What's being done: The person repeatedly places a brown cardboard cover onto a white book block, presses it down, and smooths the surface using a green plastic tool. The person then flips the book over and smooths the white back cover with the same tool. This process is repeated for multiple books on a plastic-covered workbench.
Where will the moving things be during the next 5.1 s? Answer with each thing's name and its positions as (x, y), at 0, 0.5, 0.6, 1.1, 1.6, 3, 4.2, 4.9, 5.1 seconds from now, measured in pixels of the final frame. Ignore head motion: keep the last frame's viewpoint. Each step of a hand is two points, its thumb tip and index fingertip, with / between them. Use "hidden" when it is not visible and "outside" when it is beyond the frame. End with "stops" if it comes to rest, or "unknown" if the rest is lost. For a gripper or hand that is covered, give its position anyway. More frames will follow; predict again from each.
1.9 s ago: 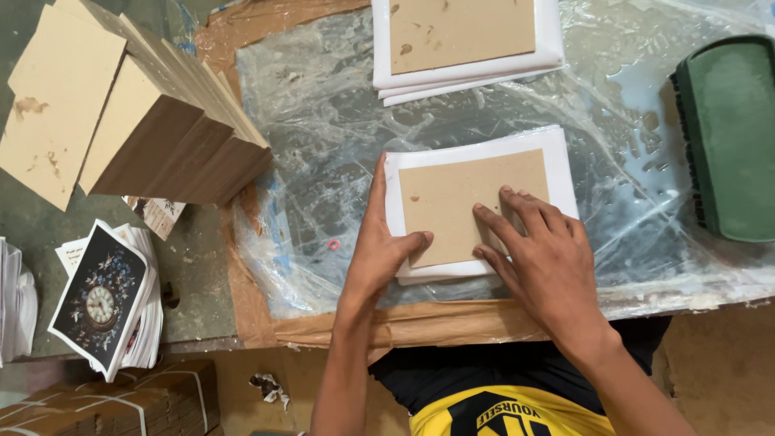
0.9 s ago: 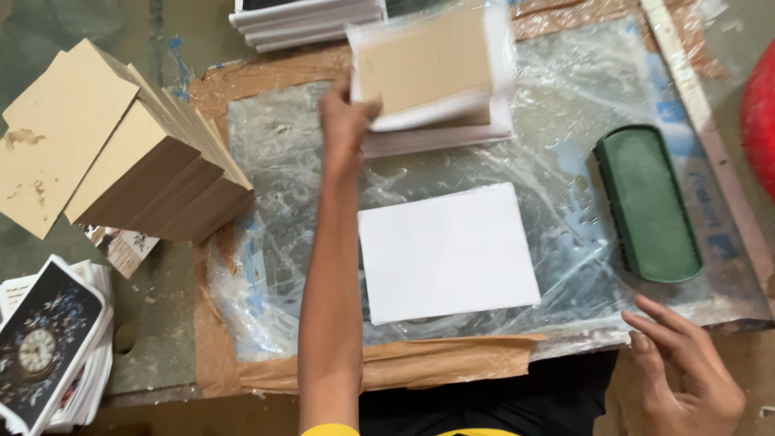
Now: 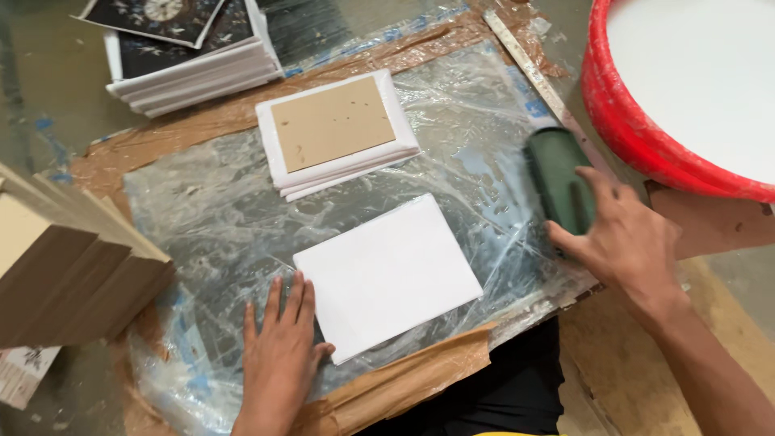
green plastic brush: (562, 184) (481, 156) (490, 201) (358, 248) (473, 245) (490, 218) stops
brown cardboard with large stains: outside outside outside outside outside (332, 325) (344, 307) (355, 303) (359, 304)
white paper cover sheet: (387, 277) (387, 277) (387, 277) (387, 277) (387, 277) (387, 277) (366, 299) (373, 297) (373, 298)
left hand: (330, 349)/(307, 275) (337, 345)/(315, 276) (336, 345)/(314, 276) (330, 348)/(312, 280) (467, 359)/(470, 313) (334, 359)/(338, 321) (310, 312)/(278, 287) (316, 314)/(273, 287) (315, 316)/(273, 293)
right hand: (550, 229)/(589, 171) (475, 201)/(499, 149) (492, 246)/(502, 187) (365, 312)/(357, 246) (462, 275)/(480, 212) (440, 296)/(426, 277) (370, 312)/(362, 288) (359, 348)/(350, 304) (358, 347)/(349, 305)

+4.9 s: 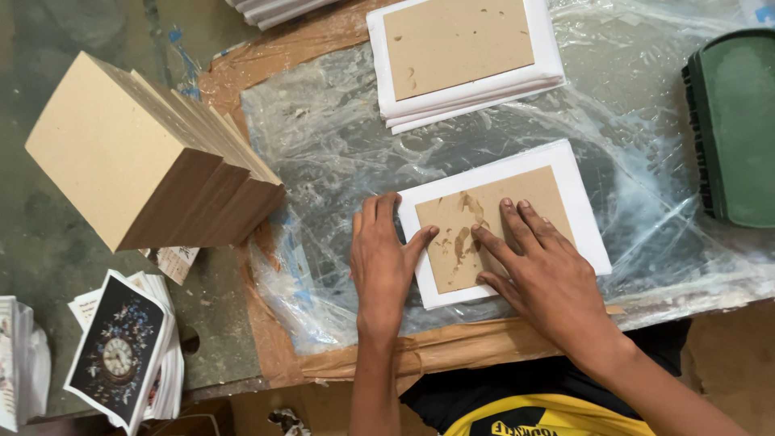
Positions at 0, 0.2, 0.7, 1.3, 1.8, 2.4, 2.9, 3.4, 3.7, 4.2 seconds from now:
brown cardboard with large stains: (495, 230) (496, 231) (498, 232) (499, 231) (495, 232) (491, 235) (497, 229) (490, 236) (495, 238) (515, 233)
white paper cover sheet: (501, 224) (504, 227) (514, 232) (507, 228) (500, 227) (496, 229) (501, 223) (493, 233) (504, 235) (527, 228)
left hand: (437, 232)/(396, 197) (435, 234)/(395, 203) (435, 232)/(398, 202) (425, 310)/(429, 297) (417, 314)/(428, 301) (421, 312)/(427, 299) (421, 307)/(430, 290) (449, 289)/(422, 252) (460, 270)/(409, 198) (469, 284)/(427, 231)
right hand: (481, 277)/(478, 228) (480, 276)/(477, 229) (484, 276)/(481, 230) (485, 274)/(481, 229) (482, 276)/(479, 233) (480, 277)/(475, 234) (484, 271)/(480, 232) (493, 273)/(486, 228) (498, 271)/(496, 228) (509, 261)/(506, 225)

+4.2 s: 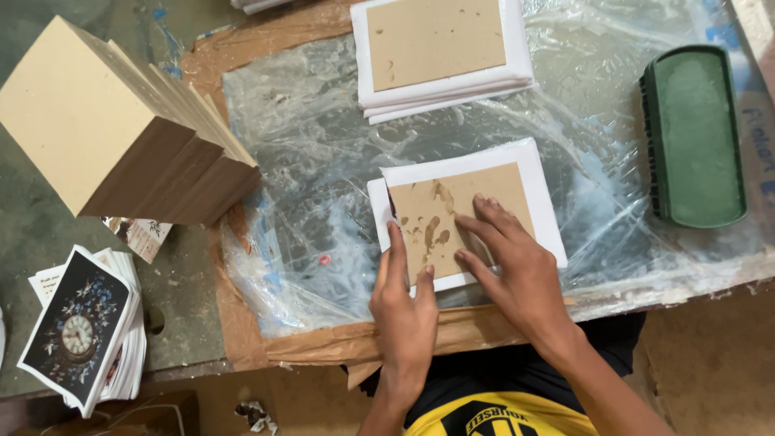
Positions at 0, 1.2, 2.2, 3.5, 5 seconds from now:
green plastic brush: (694, 137) (694, 137) outside (638, 115) outside
brown cardboard with large stains: (463, 223) (446, 2) stops
white paper cover sheet: (472, 218) (448, 7) stops
left hand: (426, 276)/(389, 224) (390, 155)/(372, 103) (409, 269)/(392, 198) (412, 265)/(404, 190) (412, 263)/(405, 189)
right hand: (462, 254)/(461, 220) (685, 243)/(733, 192) outside (616, 175)/(639, 106) outside

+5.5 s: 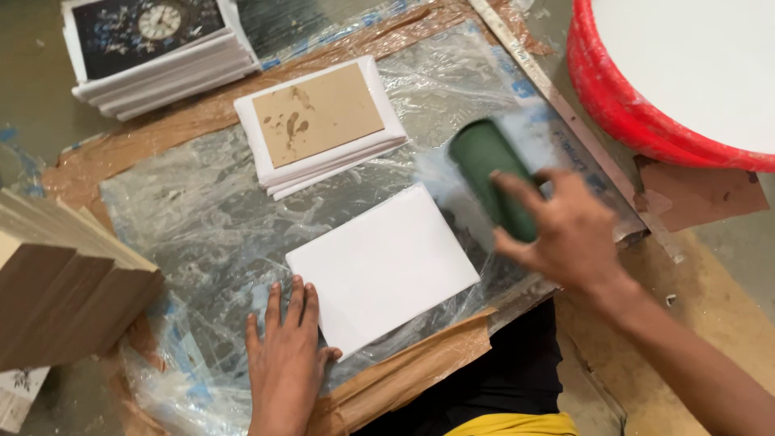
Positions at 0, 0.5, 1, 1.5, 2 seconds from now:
green plastic brush: (496, 179) (497, 202) (537, 180) (584, 161) (324, 282)
right hand: (499, 233)/(497, 179) (503, 245)/(502, 207) (538, 222)/(543, 183) (578, 195)/(592, 156) (330, 338)/(317, 275)

